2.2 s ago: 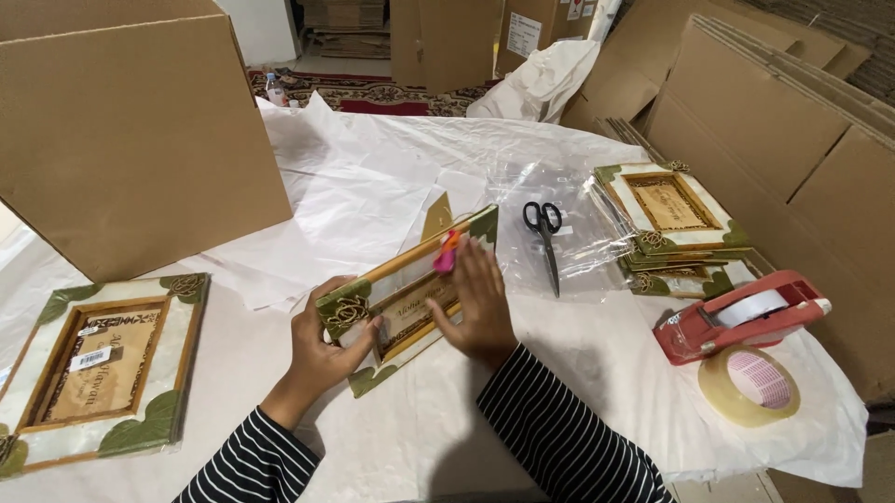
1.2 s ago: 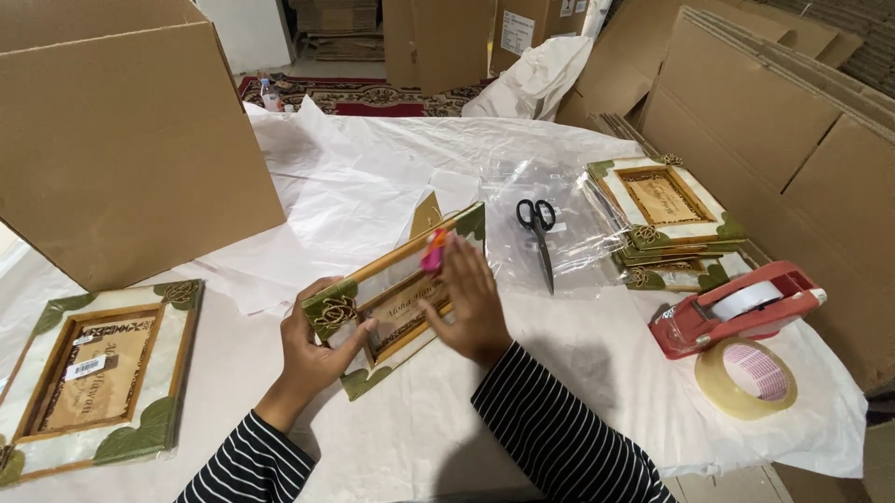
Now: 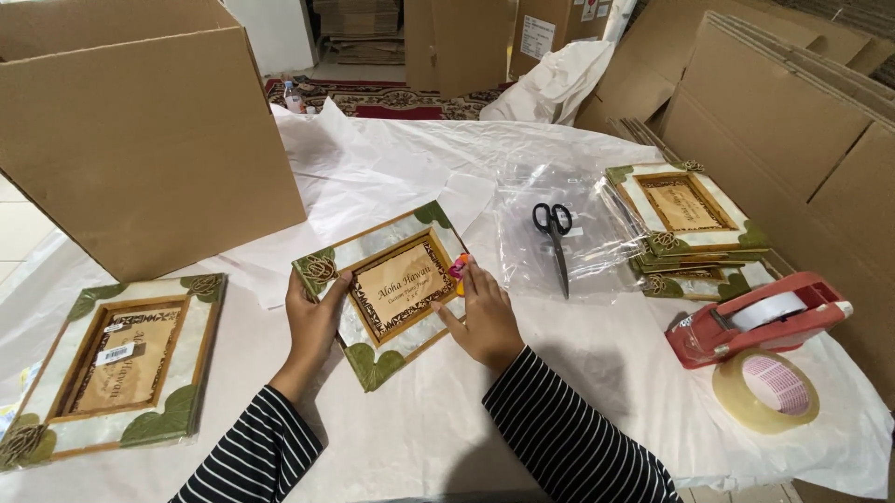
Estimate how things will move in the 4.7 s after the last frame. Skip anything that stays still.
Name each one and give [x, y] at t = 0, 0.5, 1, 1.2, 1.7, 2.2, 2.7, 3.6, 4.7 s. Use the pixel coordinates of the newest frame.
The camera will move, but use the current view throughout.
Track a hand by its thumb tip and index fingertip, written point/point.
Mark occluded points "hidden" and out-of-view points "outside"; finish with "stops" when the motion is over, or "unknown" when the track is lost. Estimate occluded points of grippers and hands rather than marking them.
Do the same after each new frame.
green and white picture frame: [399, 291] [413, 292] [399, 286] [396, 287] [397, 288] [407, 291] [406, 293] [418, 293] [424, 298]
small multicolored cloth: [459, 271] [381, 316] [368, 343] [375, 353] [442, 313] [395, 342] [450, 305] [383, 334] [444, 299]
left hand: [354, 275]/[326, 259] [346, 318]/[351, 265] [356, 280]/[328, 256] [347, 271]/[330, 260] [355, 283]/[320, 250] [371, 299]/[334, 259] [367, 300]/[332, 260] [399, 342]/[364, 284] [393, 332]/[370, 289]
right hand: [433, 308]/[462, 270] [382, 374]/[378, 317] [377, 405]/[363, 356] [379, 404]/[370, 366] [450, 322]/[442, 319] [404, 351]/[394, 350] [455, 302]/[451, 301] [406, 347]/[400, 343] [453, 290]/[449, 293]

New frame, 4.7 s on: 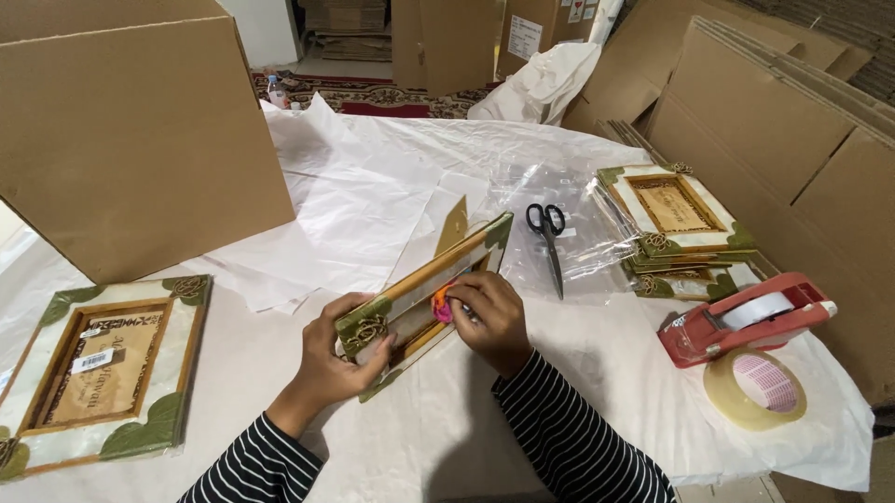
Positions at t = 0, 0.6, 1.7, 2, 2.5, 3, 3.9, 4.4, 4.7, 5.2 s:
green and white picture frame: [425, 302] [424, 300] [405, 297] stops
small multicolored cloth: [443, 302] [466, 284] [442, 310] [393, 347] [393, 332] [408, 308] [440, 307] [392, 353] [396, 345] [451, 295]
left hand: [393, 337]/[371, 293] [392, 336]/[368, 292] [376, 316]/[344, 271] [380, 320]/[348, 274] [373, 329]/[366, 287] [378, 322]/[357, 279] stops
right hand: [453, 293]/[449, 296] [477, 275]/[472, 283] [450, 310]/[444, 316] [401, 352]/[395, 361] [400, 345]/[390, 340] [417, 321]/[409, 305] [446, 314]/[443, 310] [400, 356]/[394, 349] [405, 347]/[404, 346] [459, 299]/[462, 295]

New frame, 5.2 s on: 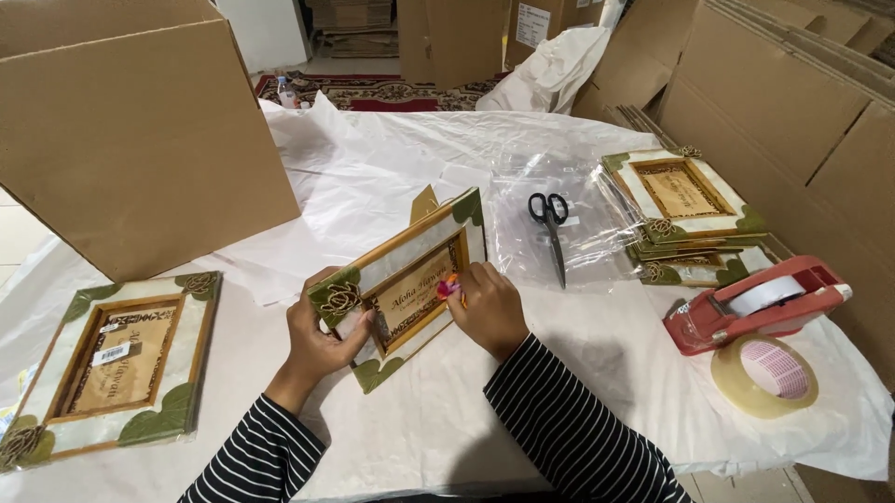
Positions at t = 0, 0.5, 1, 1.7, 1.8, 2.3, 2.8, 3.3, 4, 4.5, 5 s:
green and white picture frame: [406, 286] [405, 288] [406, 285] [406, 284] [407, 284] [405, 289] [426, 293] [454, 314] [450, 314] [469, 317] [448, 309]
small multicolored cloth: [449, 286] [445, 272] [397, 296] [393, 335] [399, 327] [450, 281] [468, 267] [492, 298] [501, 291] [434, 363] [481, 302]
left hand: [372, 312]/[345, 269] [376, 313]/[347, 267] [385, 322]/[347, 266] [373, 313]/[344, 266] [372, 313]/[343, 267] [375, 313]/[347, 268] [394, 341]/[384, 291] [428, 374]/[428, 335] [402, 358]/[413, 328] [406, 372]/[426, 355] [395, 354]/[409, 327]
right hand: [457, 290]/[460, 286] [429, 297]/[445, 259] [380, 374]/[379, 324] [395, 351]/[395, 352] [404, 344]/[403, 348] [457, 291]/[449, 288] [467, 277]/[459, 276] [471, 326]/[460, 305] [509, 286]/[493, 269] [423, 380]/[407, 378] [472, 311]/[466, 285]

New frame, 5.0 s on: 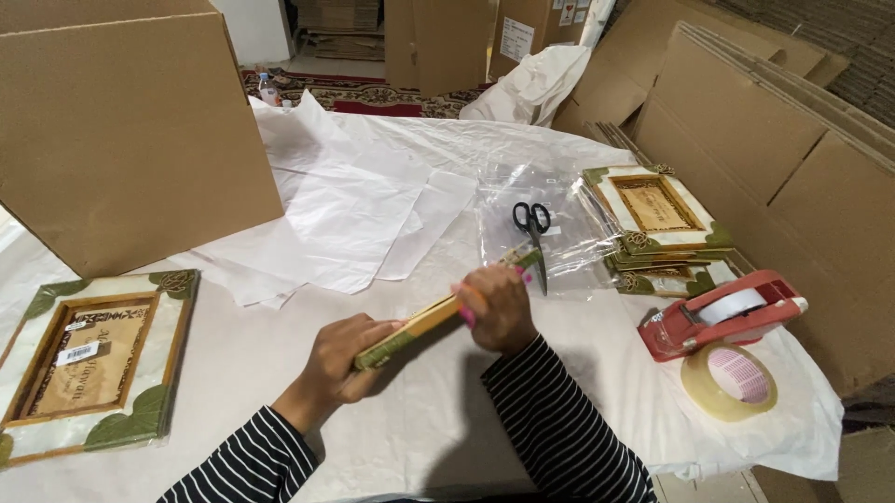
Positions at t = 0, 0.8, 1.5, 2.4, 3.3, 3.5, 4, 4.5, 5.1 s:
green and white picture frame: [442, 310] [444, 304] [464, 311] [428, 301] [425, 290] [422, 291] [434, 283] [422, 291] [424, 287]
small multicolored cloth: [471, 305] [490, 271] [438, 336] [502, 258] [466, 261] [482, 252] [411, 291] [481, 254] [419, 278]
left hand: [387, 354]/[402, 327] [392, 344]/[395, 324] [401, 369]/[406, 346] [381, 332]/[377, 312] [376, 323]/[359, 298] [369, 323]/[355, 296] [371, 326]/[359, 298] [369, 320]/[353, 313] [369, 319]/[352, 307]
right hand: [462, 313]/[457, 288] [473, 296]/[460, 273] [403, 381]/[397, 365] [488, 280]/[470, 261] [448, 278]/[435, 256] [477, 267]/[460, 247] [402, 319]/[375, 307] [479, 271]/[467, 249] [420, 304]/[394, 283]

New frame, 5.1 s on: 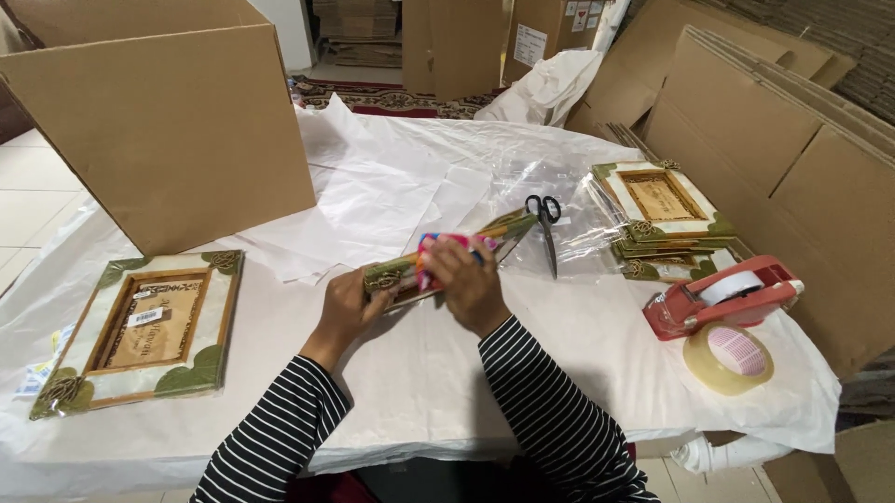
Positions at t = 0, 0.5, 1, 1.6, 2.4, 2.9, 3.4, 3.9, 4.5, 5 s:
small multicolored cloth: [441, 251] [505, 227] [437, 253] [504, 230] [452, 255] [510, 234] [537, 229] [524, 233] [555, 229] [529, 232]
left hand: [397, 286]/[381, 276] [397, 281]/[375, 283] [398, 284]/[377, 286] stops
right hand: [440, 275]/[419, 255] [513, 234]/[507, 214] [434, 273]/[418, 250] [512, 238]/[507, 216] [456, 266]/[450, 242] [523, 236]/[516, 223] [541, 228]/[549, 211] [519, 237]/[536, 210] [563, 235]/[550, 228] [517, 237]/[525, 223]

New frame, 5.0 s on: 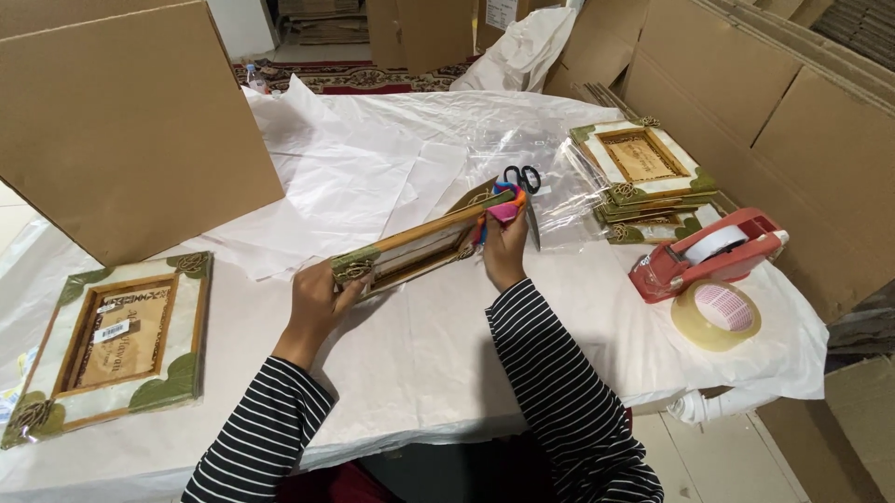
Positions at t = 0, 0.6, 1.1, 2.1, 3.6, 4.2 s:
small multicolored cloth: [503, 204] [506, 207] [520, 204] [445, 258] [433, 214] [397, 235]
right hand: [491, 210]/[498, 195] [492, 208]/[501, 196] [521, 196]/[506, 203] [449, 250]/[448, 258] [435, 235]/[431, 210] [406, 255]/[396, 233]

